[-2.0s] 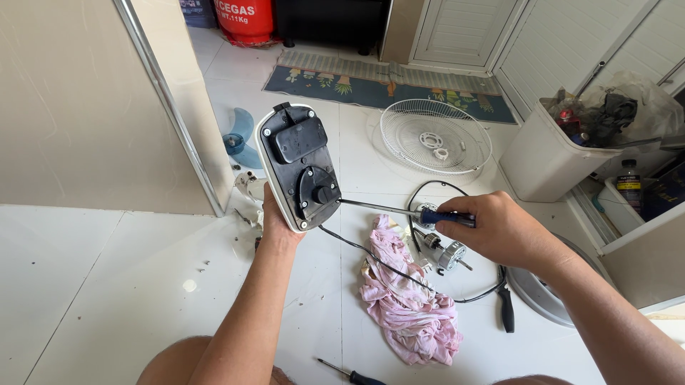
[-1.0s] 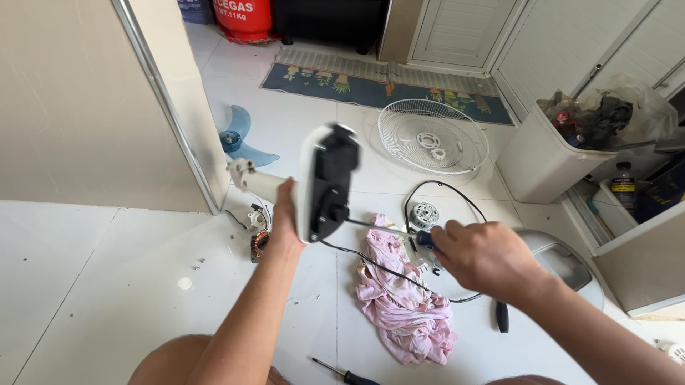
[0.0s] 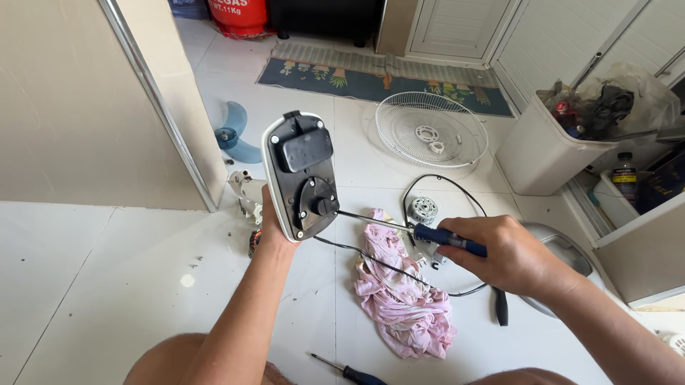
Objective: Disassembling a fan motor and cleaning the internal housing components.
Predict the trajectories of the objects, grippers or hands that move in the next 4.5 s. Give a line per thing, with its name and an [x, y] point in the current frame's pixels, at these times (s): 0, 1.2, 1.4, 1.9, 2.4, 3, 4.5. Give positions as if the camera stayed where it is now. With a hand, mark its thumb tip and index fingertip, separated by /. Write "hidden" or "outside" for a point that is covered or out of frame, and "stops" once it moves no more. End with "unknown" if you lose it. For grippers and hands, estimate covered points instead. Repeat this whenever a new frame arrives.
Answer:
white fan stand with black base plate: [302, 175] [290, 169] [290, 170] [299, 175] [297, 172] [296, 170] [304, 171]
long blue-handled screwdriver: [418, 232] [415, 224] [415, 231] [417, 235] [421, 228] [417, 231] [416, 211]
left hand: [279, 176]/[295, 170] [262, 170]/[287, 161] [262, 173]/[286, 164] [275, 173]/[292, 169] stops
right hand: [443, 252]/[436, 228] [433, 233]/[429, 203] [430, 231]/[422, 250] [426, 254]/[432, 240] [454, 222]/[440, 230] [431, 246]/[440, 222] [468, 189]/[461, 205]

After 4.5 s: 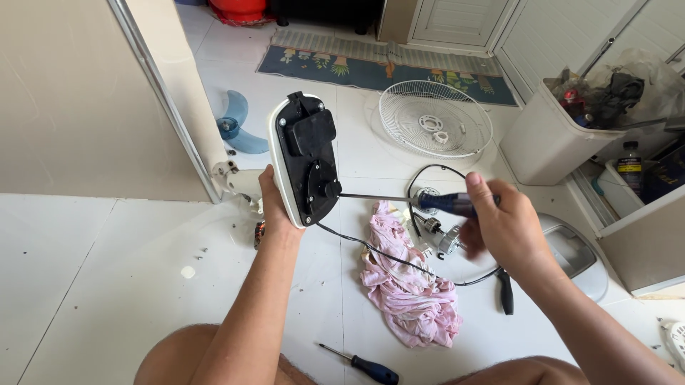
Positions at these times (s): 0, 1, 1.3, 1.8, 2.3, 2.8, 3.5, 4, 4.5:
white fan stand with black base plate: [305, 159] [300, 155] [290, 151] [294, 155] [297, 155] [294, 153] [294, 149] [283, 148] [292, 148]
left hand: [272, 162]/[297, 146] [275, 156]/[293, 144] [270, 151]/[288, 139] [268, 156]/[288, 144] [275, 158]/[293, 145] [274, 152]/[293, 142] [274, 150]/[292, 142] [259, 154]/[280, 138] [271, 151]/[292, 142]
right hand: [475, 176]/[467, 193] [448, 209]/[458, 193] [461, 203]/[469, 206] [470, 187]/[473, 203] [455, 202]/[469, 175] [465, 224]/[448, 205] [456, 210]/[449, 211] [446, 192]/[453, 155] [451, 209]/[449, 183]

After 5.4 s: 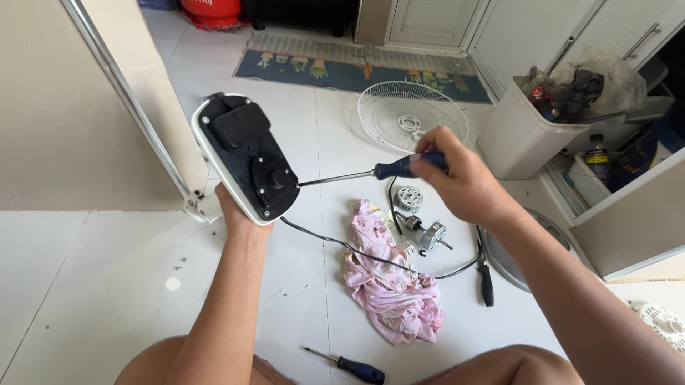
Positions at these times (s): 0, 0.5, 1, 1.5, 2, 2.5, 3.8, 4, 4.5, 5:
white fan stand with black base plate: [246, 158] [246, 161] [251, 160] [258, 161] [257, 159] [253, 158] [310, 172] [311, 172] [298, 171] [298, 171]
long blue-handled screwdriver: [380, 171] [365, 168] [380, 163] [383, 175] [390, 184] [394, 185] [344, 274] stops
left hand: [231, 165]/[248, 152] [230, 167]/[244, 152] [235, 168]/[250, 154] [238, 165]/[255, 149] [240, 165]/[256, 152] [235, 166]/[254, 152] [271, 179]/[303, 170] [271, 178]/[302, 173] [271, 178]/[295, 168] [268, 180]/[291, 169]
right hand: [418, 158]/[426, 153] [394, 174]/[397, 153] [401, 168]/[404, 136] [426, 157]/[436, 162] [413, 191]/[424, 147] [429, 184]/[429, 180] [338, 215]/[343, 213] [338, 212]/[342, 211] [337, 276]/[337, 269] [320, 278]/[320, 273]

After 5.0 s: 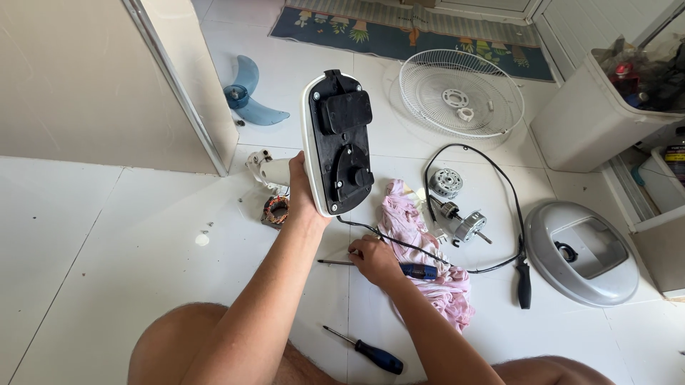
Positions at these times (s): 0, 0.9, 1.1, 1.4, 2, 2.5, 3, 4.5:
white fan stand with black base plate: [339, 143] [330, 137] [334, 138] [344, 142] [344, 141] [343, 141] [345, 146] [325, 139]
long blue-handled screwdriver: [398, 268] [418, 269] [482, 261] [477, 275] [472, 274] [475, 274] [477, 290] [469, 245]
left hand: [307, 151]/[332, 140] [302, 145]/[325, 132] [299, 147]/[327, 132] [304, 149]/[338, 137] [302, 149]/[334, 141] [302, 149]/[332, 141] [298, 150]/[312, 161] [281, 152]/[304, 147]
right hand: [351, 257]/[352, 251] [446, 270]/[441, 253] [517, 257]/[499, 234] [498, 249]/[483, 227] [496, 248]/[483, 229] [502, 247]/[483, 230] [474, 258]/[471, 236] [487, 198]/[495, 193]

